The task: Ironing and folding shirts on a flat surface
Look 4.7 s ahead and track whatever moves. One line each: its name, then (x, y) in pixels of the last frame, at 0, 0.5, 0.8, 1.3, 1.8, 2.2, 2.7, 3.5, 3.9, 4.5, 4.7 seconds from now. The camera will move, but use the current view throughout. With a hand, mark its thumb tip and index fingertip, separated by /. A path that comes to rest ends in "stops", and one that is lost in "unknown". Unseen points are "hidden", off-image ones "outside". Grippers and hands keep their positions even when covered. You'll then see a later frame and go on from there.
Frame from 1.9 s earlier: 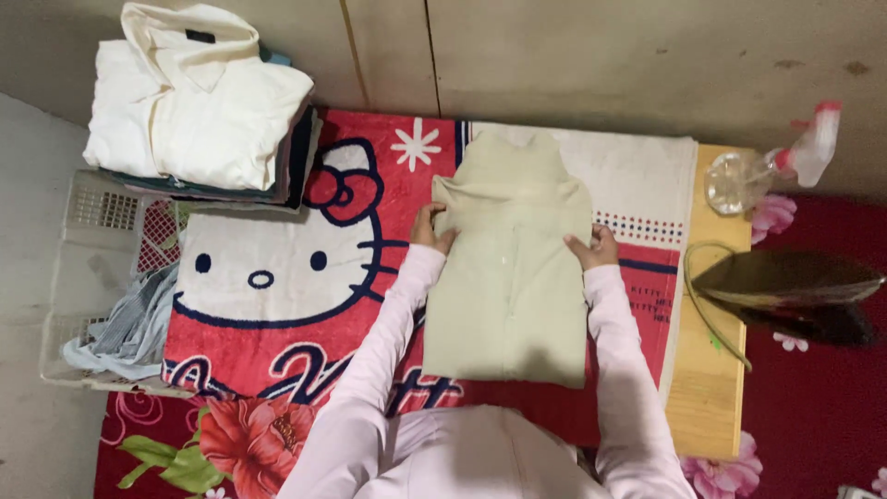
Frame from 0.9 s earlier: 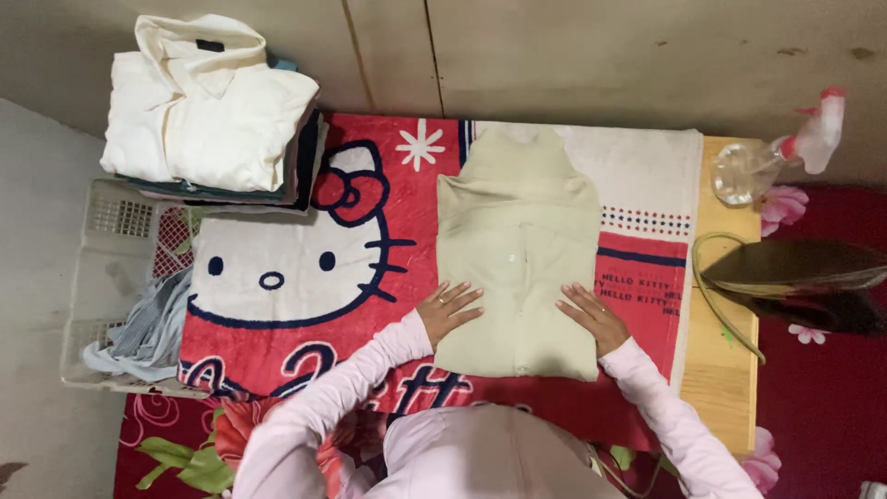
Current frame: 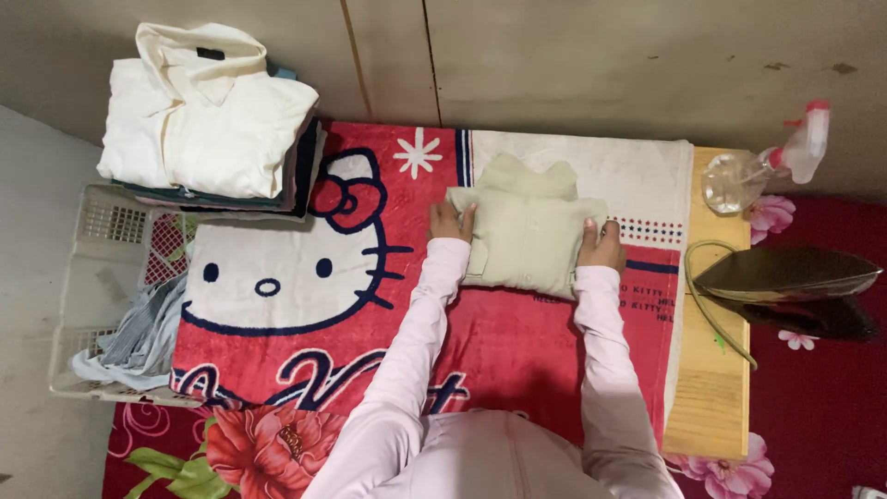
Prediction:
pale green collared shirt: (524, 233) (527, 232) (520, 231) (523, 227) (524, 221) (559, 150) (500, 279) (511, 275) (497, 274) stops
left hand: (475, 204)/(455, 215) (458, 186)/(456, 196) (458, 184)/(442, 181) (530, 244)/(532, 217) (533, 275)/(557, 237) (511, 152)/(498, 147) (479, 308)/(467, 314) (435, 293)/(433, 272) (442, 289)/(439, 288) (437, 289)/(429, 283) (435, 300)/(439, 297)
right hand: (588, 221)/(600, 228) (603, 194)/(606, 207) (589, 194)/(605, 205) (536, 235)/(547, 210) (613, 280)/(637, 280) (572, 206)/(539, 214) (536, 296)/(558, 272) (438, 252)/(434, 231) (438, 224)/(446, 227) stops

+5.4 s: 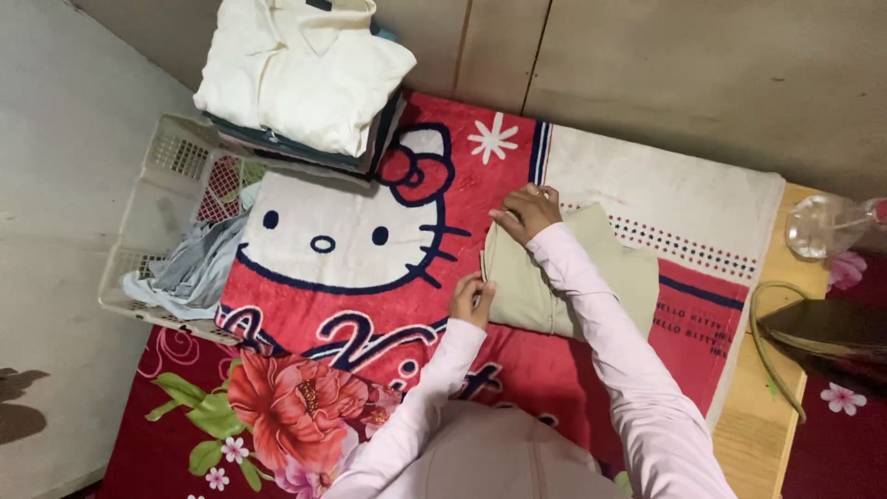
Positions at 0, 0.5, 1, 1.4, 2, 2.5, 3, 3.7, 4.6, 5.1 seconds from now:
left hand: (493, 283)/(486, 290) (495, 256)/(493, 266) (506, 216)/(504, 221) (499, 211)/(496, 216) (574, 180)/(539, 192) (515, 205)/(520, 193) (524, 197)/(520, 210) (536, 233)/(546, 203) (489, 256)/(482, 246) (492, 293)/(480, 296)
right hand: (491, 213)/(505, 214) (533, 198)/(537, 201) (645, 248)/(648, 257) (647, 242)/(644, 252) (576, 177)/(610, 200) (629, 214)/(633, 204) (626, 222)/(619, 227) (603, 250)/(619, 203) (601, 270)/(609, 271) (559, 271)/(564, 281)

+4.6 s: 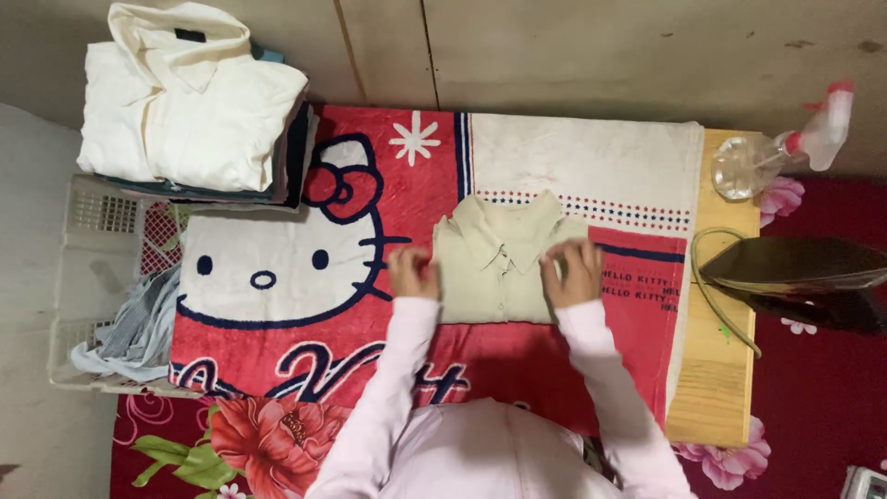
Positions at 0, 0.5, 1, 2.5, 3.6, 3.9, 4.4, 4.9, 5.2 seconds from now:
pale green collared shirt: (506, 263) (511, 266) (505, 268) (518, 271) (466, 270) (248, 75) (245, 87) (169, 77) (176, 68)
left hand: (435, 262)/(426, 254) (445, 298)/(436, 303) (435, 297)/(436, 303) (444, 266)/(447, 280) (358, 258)/(351, 259) (33, 58)/(65, 57) (112, 65)/(122, 66) (139, 115)/(113, 82) (157, 111)/(152, 84)
right hand: (542, 258)/(549, 258) (503, 266)/(510, 274) (507, 270)/(514, 280) (590, 265)/(591, 280) (523, 268)/(536, 268) (311, 81)/(354, 51) (271, 80)/(300, 51) (151, 115)/(160, 79) (154, 108)/(163, 77)

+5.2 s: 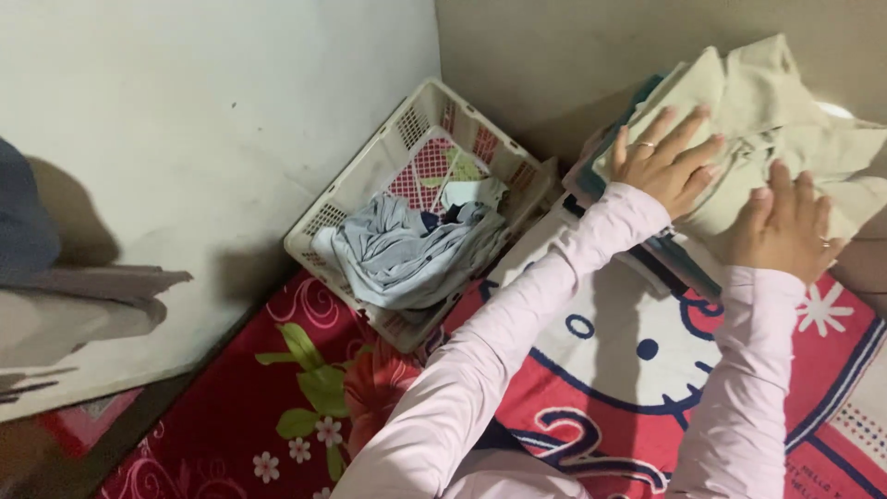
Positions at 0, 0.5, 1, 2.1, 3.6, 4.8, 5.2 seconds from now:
pale green collared shirt: (759, 146) (714, 155) stops
light blue striped shirt: (405, 252) (407, 250) (411, 258) (785, 428) (821, 441) (869, 459) (811, 421)
left hand: (711, 173)/(723, 144) (423, 270)/(393, 234) (420, 248)/(420, 243) (719, 498)/(702, 468) (670, 350)/(655, 344) (684, 357)/(681, 336) (855, 412)/outside
right hand: (764, 195)/(780, 164) (502, 253)/(498, 229) (457, 220)/(445, 214) outside outside outside outside

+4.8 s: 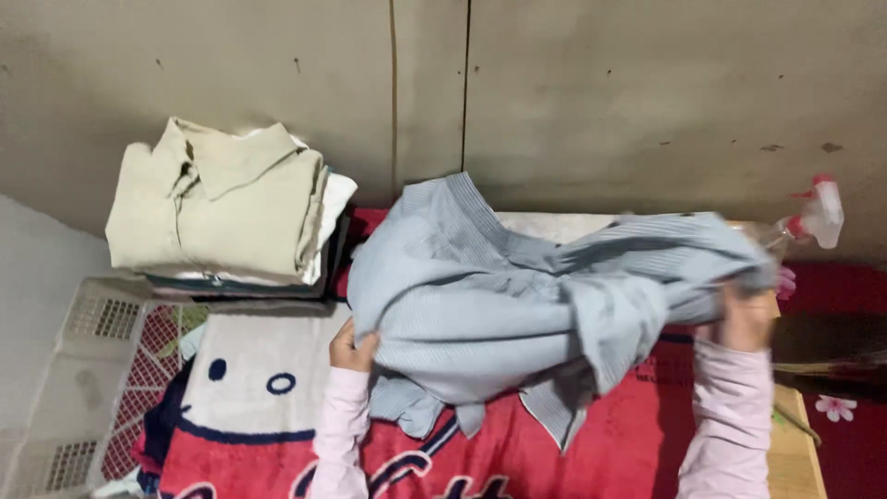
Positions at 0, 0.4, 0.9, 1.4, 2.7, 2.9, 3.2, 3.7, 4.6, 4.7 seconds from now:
light blue striped shirt: (513, 305) (506, 304) (523, 306) (486, 295) (443, 323) (428, 339) (437, 305) (452, 320) (429, 336) (432, 338)
left hand: (371, 333)/(365, 319) (461, 284)/(469, 256) (469, 243)/(462, 233) (437, 350)/(434, 338) (257, 378)/(255, 357) (290, 405)/(281, 371) (427, 361)/(435, 354) (460, 337)/(453, 332) (644, 413)/(654, 400) (652, 410)/(661, 399)
right hand: (715, 279)/(726, 255) (590, 371)/(614, 344) (686, 314)/(706, 305) (590, 301)/(589, 282) (735, 347)/(730, 334) (669, 391)/(643, 373) (695, 338)/(709, 321) (761, 399)/(762, 386) (723, 441)/(732, 386) (731, 441)/(740, 397)

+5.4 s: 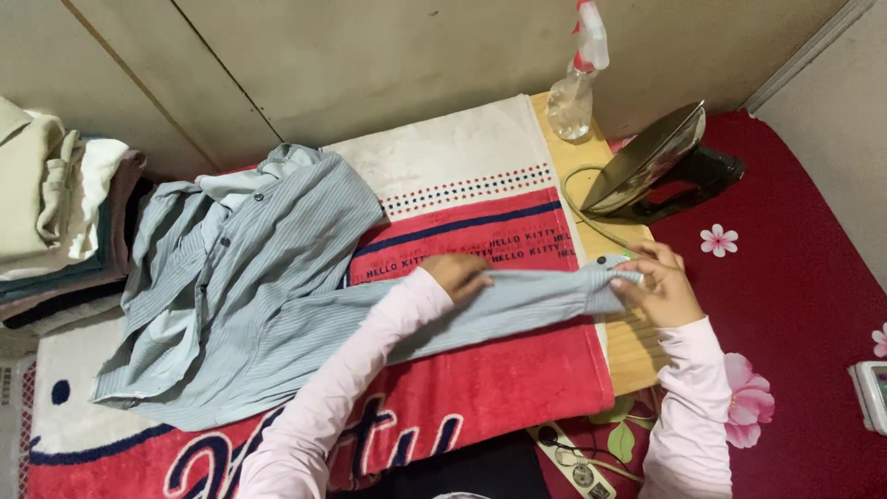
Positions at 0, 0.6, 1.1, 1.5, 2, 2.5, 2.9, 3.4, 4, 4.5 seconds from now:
light blue striped shirt: (270, 288) (272, 282) (280, 285) (284, 287) (278, 284) (291, 273) (292, 286) (289, 293) (283, 292) (291, 289)
left hand: (492, 280)/(489, 272) (432, 264)/(419, 259) (550, 262)/(538, 251) (432, 273)/(425, 261) (363, 289)/(357, 281) (327, 286)/(312, 268) (249, 361)/(248, 356) (265, 408)/(265, 408) (278, 412)/(279, 406) (316, 384)/(315, 375)
right hand: (612, 285)/(614, 269) (617, 279)/(625, 278) (629, 300)/(624, 296) (622, 297)/(624, 267) (550, 263)/(532, 242) (575, 262)/(580, 252) (555, 282)/(563, 266) (589, 314)/(572, 307) (548, 339)/(529, 312) (516, 307)/(519, 277)

